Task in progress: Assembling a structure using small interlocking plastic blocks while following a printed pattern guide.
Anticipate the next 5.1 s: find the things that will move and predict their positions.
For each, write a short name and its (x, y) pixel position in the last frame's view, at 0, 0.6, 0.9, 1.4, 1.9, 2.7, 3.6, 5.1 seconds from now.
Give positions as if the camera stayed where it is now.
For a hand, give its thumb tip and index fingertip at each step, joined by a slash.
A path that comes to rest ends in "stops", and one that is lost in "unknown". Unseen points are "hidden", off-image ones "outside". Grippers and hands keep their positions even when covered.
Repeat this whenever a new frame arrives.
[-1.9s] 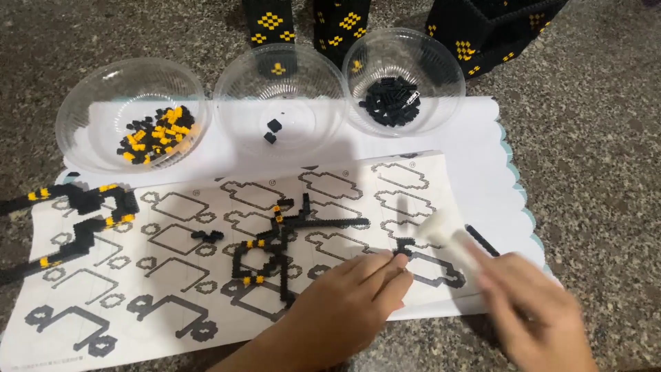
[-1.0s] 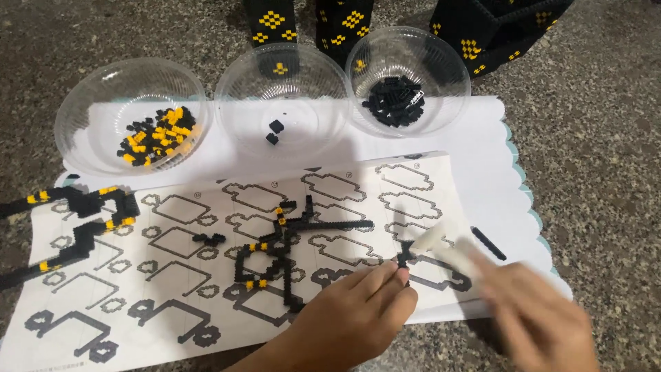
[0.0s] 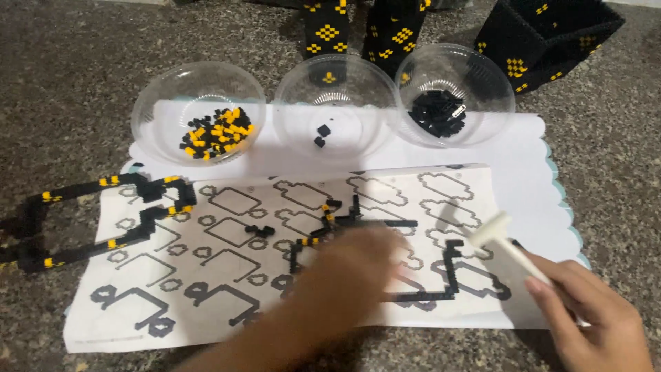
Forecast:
small white plastic mallet: (511, 251) (446, 302) (458, 307) (481, 289) (478, 285) (394, 239) (375, 251) (384, 271)
black rectangular block frame with small yellow-dotted loop: (382, 258) (382, 258) (382, 258) (387, 257) (391, 257) (380, 237) stops
left hand: (400, 273)/(400, 247) (307, 210)/(334, 202) (339, 257)/(346, 233) (336, 255)/(357, 205) (345, 246)/(354, 214) (327, 240)/(333, 240) (327, 233)/(335, 230) (321, 219)/(322, 215)
right hand: (532, 281)/(522, 260) (463, 316)/(442, 287) (459, 325)/(455, 310) (481, 305)/(465, 293) (478, 306)/(463, 296) (419, 272)/(409, 232) (399, 283)/(384, 240) (412, 305)/(396, 261)

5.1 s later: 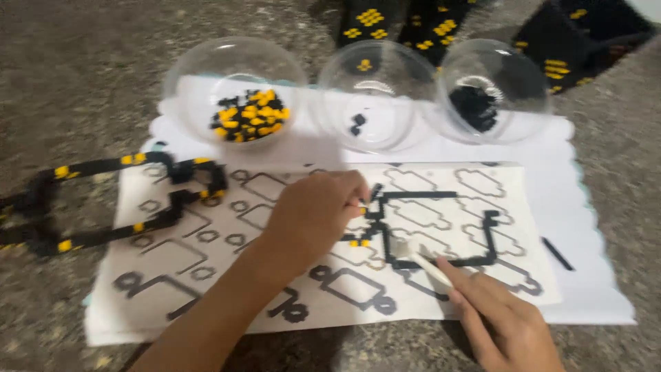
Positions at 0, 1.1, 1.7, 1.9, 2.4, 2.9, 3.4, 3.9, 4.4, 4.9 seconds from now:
small white plastic mallet: (426, 265) (524, 198) (521, 198) (519, 176) (543, 160) (538, 163) (500, 176) (466, 202) (449, 216) (469, 217)
black stepped corner block piece: (375, 192) (375, 192) (375, 192) (365, 193) (386, 179) (389, 166) (420, 222) (415, 212) (420, 216) (422, 222)
left hand: (359, 209)/(361, 205) (353, 208)/(362, 202) (344, 193)/(358, 177) (356, 206)/(372, 188) (371, 186)/(377, 165) (369, 176)/(382, 149) (404, 227)/(417, 204) (408, 237)/(401, 207) (402, 232)/(397, 218) (399, 228)/(396, 222)
right hand: (456, 299)/(438, 254) (548, 234)/(532, 202) (552, 215)/(527, 230) (547, 201)/(524, 211) (555, 181)/(544, 207) (559, 179)/(547, 201) (521, 195)/(510, 207) (491, 223)/(479, 211) (480, 236)/(469, 233) (494, 247)/(488, 239)

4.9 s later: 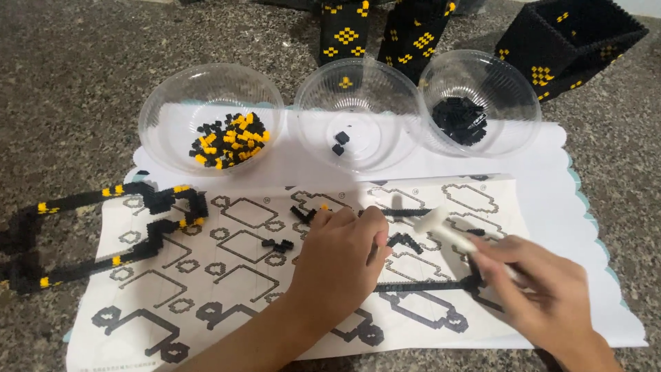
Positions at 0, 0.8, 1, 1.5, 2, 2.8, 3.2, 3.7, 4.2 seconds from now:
small white plastic mallet: (451, 235) (408, 252) (408, 252) (429, 256) (358, 268) (236, 288) stops
black stepped corner block piece: (403, 242) (386, 204) (401, 220) (457, 202) (454, 211) (448, 218) (447, 219) (453, 221) (455, 221)
left hand: (382, 247)/(376, 242) (359, 200)/(332, 202) (371, 213)/(355, 216) (404, 266)/(394, 225) (360, 235)/(363, 220) (300, 205)/(305, 194) (306, 197)/(306, 183) stops
right hand: (480, 265)/(473, 257) (444, 251)/(432, 237) (418, 230)/(392, 208) (473, 202)/(464, 206) (474, 211)/(461, 209) (462, 210)/(450, 203) (464, 211)/(454, 208) (469, 214)/(456, 206) (470, 217)/(459, 209)

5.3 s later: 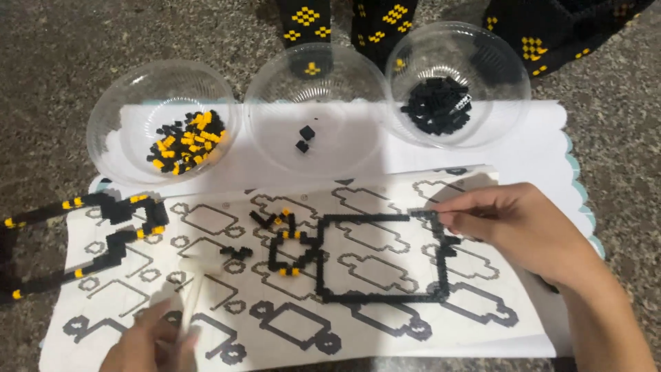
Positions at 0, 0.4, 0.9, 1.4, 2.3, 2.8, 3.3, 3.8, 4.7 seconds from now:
small white plastic mallet: (192, 295) (269, 273) (298, 231) (304, 242) (157, 286) (157, 286) (157, 286) (157, 286) (355, 261)
black stepped corner block piece: (431, 218) (428, 214) (430, 214) (432, 210) (433, 209) (431, 210) (411, 218) hidden hidden
small black and yellow block piece: (274, 219) (274, 219) (274, 219) (274, 219) (290, 216) (332, 213) (393, 209) (380, 235) (365, 236)
left hand: (201, 328)/(173, 304) (250, 306)/(267, 270) (278, 280)/(280, 235) (275, 284)/(284, 240) (302, 231)/(290, 206) (259, 210)/(274, 202) (389, 198)/(399, 193) (299, 251)/(301, 220) (307, 319)/(329, 270)
right hand: (446, 220)/(430, 209) (454, 217)/(431, 204) (452, 217)/(431, 209) (449, 214)/(434, 207) (440, 205)/(435, 200) (438, 208)/(432, 200) (418, 228)/(402, 198) (402, 229)/(395, 228) (391, 253)/(399, 249)

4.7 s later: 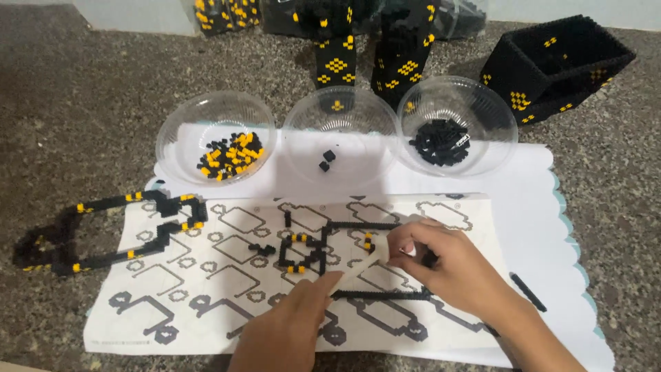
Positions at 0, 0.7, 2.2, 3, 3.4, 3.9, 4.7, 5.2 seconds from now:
small white plastic mallet: (359, 268) (353, 268) (338, 252) (211, 250) (191, 275) (158, 302) stops
small black and yellow block piece: (370, 244) (372, 254) (372, 261) (371, 260) (416, 213) (434, 215) (350, 203) (294, 218)
left hand: (314, 314)/(337, 272) (299, 299)/(336, 261) (305, 310)/(332, 267) (202, 314)/(196, 249) (183, 312)/(180, 277) (401, 240)/(411, 191) (348, 203)/(356, 203) (291, 221)/(296, 222)
right hand: (391, 260)/(398, 256) (397, 267)/(393, 251) (396, 265)/(406, 264) (386, 272)/(376, 249) (445, 222)/(417, 197) (443, 220)/(410, 218) (447, 235)/(431, 223) (439, 224)/(430, 217)

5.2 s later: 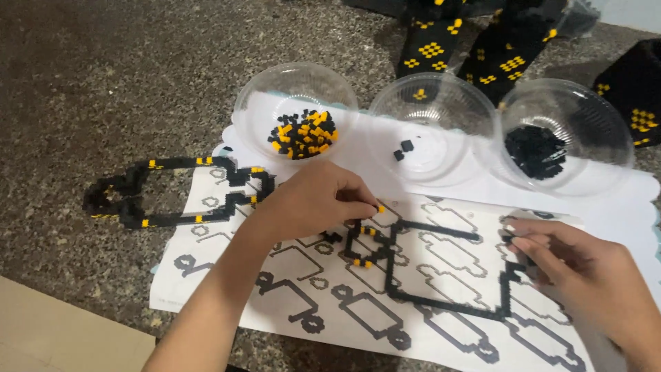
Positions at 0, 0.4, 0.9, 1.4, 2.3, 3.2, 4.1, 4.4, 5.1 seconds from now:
black stepped corner block piece: (508, 236) (517, 235) (523, 239) (524, 239) (520, 235) hidden (542, 237) (542, 237) hidden
small black and yellow block piece: (378, 209) (364, 218) (359, 222) (355, 221) (315, 208) (420, 225) (447, 233) (448, 246) hidden
small black zigzag block cluster: (330, 238) (330, 238) (330, 238) (326, 235) (319, 229) (431, 234) (460, 262) (466, 254) (478, 238)
left hand: (372, 211)/(374, 213) (359, 220)/(364, 222) (349, 214)/(354, 217) (344, 238)/(356, 214) (314, 241)/(315, 227) (428, 247)/(443, 232) (453, 247)/(465, 229) (466, 261)/(459, 233) (344, 213)/(357, 204)
right hand: (524, 240)/(511, 230) (532, 238)/(522, 230) (537, 234)/(528, 225) (540, 237)/(531, 225) (537, 235)/(531, 221) (502, 246)/(491, 232) (463, 273)/(457, 248) (470, 258)/(459, 250) (494, 250)/(480, 229)

